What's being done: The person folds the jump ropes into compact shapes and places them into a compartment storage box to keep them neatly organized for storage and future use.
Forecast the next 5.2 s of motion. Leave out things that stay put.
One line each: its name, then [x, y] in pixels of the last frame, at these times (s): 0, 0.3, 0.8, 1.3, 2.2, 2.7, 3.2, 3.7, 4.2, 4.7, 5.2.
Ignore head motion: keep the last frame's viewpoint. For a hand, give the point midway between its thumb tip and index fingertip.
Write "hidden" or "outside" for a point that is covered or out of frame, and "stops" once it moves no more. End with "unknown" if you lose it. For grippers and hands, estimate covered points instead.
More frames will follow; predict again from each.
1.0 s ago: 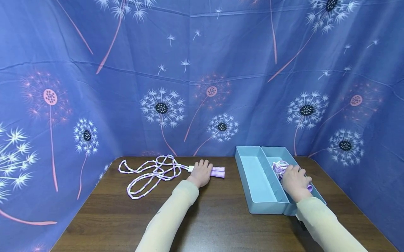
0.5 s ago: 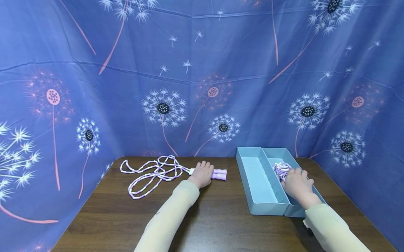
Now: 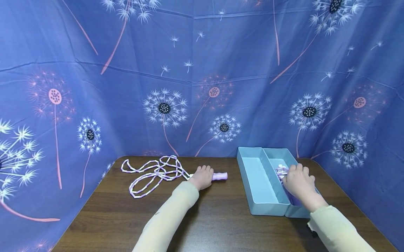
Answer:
purple and white beaded jump rope: [283, 174] [292, 182] stops
purple and white beaded jump rope: [181, 170] [181, 171] [181, 171] [182, 170] [195, 172] [197, 174] [196, 175] [195, 176] [194, 178] [226, 177] [228, 177]
left hand: [213, 179] [214, 179] [215, 174] [218, 169] [228, 171] stops
right hand: [295, 177] [288, 172] [272, 168] [257, 167] [242, 172] [243, 173] [244, 170] [244, 169] [245, 174] stops

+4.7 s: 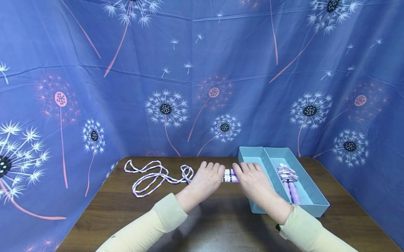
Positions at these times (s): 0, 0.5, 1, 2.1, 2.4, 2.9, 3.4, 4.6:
purple and white beaded jump rope: [225, 176] [227, 176] [228, 175] [220, 173] [219, 173] [220, 172] [219, 170] [213, 160]
left hand: [225, 172] [227, 171] [227, 170] [219, 172] [217, 168] [218, 168] [216, 168] [211, 183]
right hand: [242, 172] [241, 172] [243, 173] [247, 174] [246, 174] [243, 172] [241, 165] [251, 153]

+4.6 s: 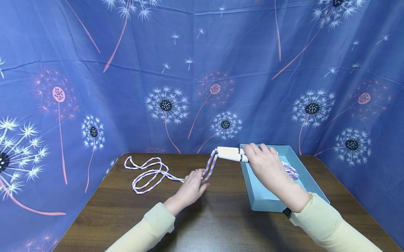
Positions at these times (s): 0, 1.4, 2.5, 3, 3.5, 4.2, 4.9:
purple and white beaded jump rope: [214, 157] [224, 164] [231, 174] [231, 174] [230, 175] [229, 176] [225, 180]
left hand: [211, 181] [216, 187] [233, 172] [232, 174] [230, 178] [223, 175] [222, 169]
right hand: [252, 151] [251, 169] [236, 183] [238, 183] [242, 183] [243, 178] [238, 176]

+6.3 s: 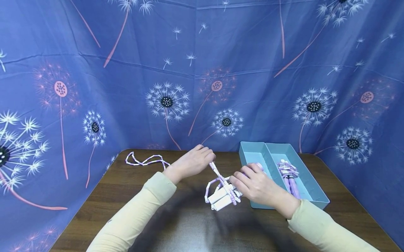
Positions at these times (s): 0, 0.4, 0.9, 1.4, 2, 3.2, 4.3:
purple and white beaded jump rope: [225, 195] [227, 195] [226, 195] [229, 173] [230, 155] [235, 152] [235, 160]
left hand: [215, 161] [212, 161] [216, 164] [215, 168] [220, 181] [227, 192] [228, 192]
right hand: [239, 180] [241, 180] [240, 180] [245, 162] [249, 151] [252, 152] [255, 158]

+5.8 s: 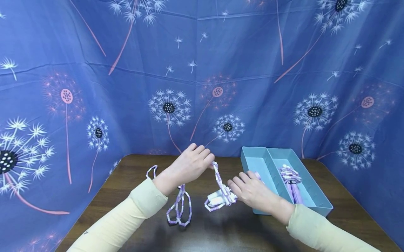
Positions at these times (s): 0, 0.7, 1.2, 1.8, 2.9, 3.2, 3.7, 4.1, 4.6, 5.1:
purple and white beaded jump rope: [223, 196] [222, 195] [224, 195] [228, 180] [232, 155] [234, 151] [236, 150] [238, 152] [237, 159] [235, 169]
left hand: [215, 164] [207, 159] [204, 159] [206, 168] [212, 188] [213, 191] [219, 196] [222, 194] [225, 188] [228, 177]
right hand: [236, 186] [236, 182] [239, 179] [244, 169] [248, 154] [250, 152] [251, 153] [254, 156] [256, 161] [254, 168]

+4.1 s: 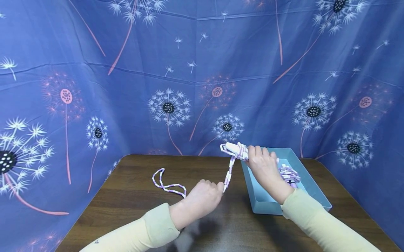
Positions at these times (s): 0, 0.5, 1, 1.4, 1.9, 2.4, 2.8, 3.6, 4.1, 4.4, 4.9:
purple and white beaded jump rope: [237, 152] [237, 158] [235, 168] [235, 173] [227, 185] [223, 196] [222, 199] [226, 193] [232, 179] [235, 177] [239, 174]
left hand: [222, 194] [225, 187] [228, 177] [227, 172] [226, 166] [222, 163] [218, 162] [219, 160] [221, 160] [220, 162] [213, 163]
right hand: [254, 156] [256, 161] [254, 167] [252, 170] [244, 179] [237, 187] [235, 189] [238, 181] [249, 169] [252, 167] [252, 165]

